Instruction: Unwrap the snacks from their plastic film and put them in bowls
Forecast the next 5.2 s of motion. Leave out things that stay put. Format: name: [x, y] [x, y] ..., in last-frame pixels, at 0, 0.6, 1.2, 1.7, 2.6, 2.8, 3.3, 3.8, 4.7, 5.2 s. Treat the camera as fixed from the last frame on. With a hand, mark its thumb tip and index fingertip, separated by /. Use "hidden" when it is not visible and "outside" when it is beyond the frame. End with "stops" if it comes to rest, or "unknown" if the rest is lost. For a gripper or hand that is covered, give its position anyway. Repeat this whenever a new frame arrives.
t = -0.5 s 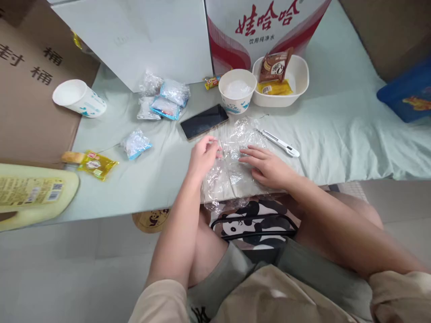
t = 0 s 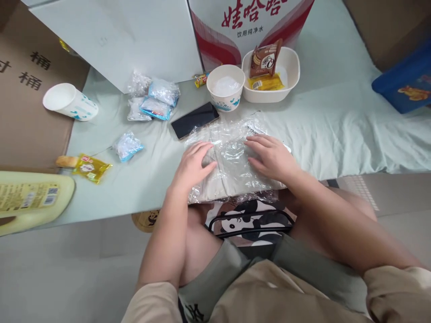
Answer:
clear plastic film: [234, 161] [231, 169] [226, 175] [225, 151] [225, 157] [225, 156] [225, 155] [234, 136] [230, 137] [230, 139]
left hand: [214, 163]/[215, 148] [194, 150]/[195, 155] [226, 148]/[221, 157] [182, 123]/[202, 131] [192, 134]/[209, 157] [216, 148]/[214, 155] [217, 159]/[209, 138] [223, 148]/[219, 152] [210, 136]/[206, 141] [223, 154]/[210, 138]
right hand: [248, 156]/[241, 147] [266, 143]/[268, 146] [237, 172]/[226, 145] [228, 146]/[236, 150] [252, 147]/[245, 149] [246, 136]/[240, 127] [234, 157]/[231, 141] [240, 139]/[243, 143] [237, 143]/[240, 147] [235, 147]/[239, 152]

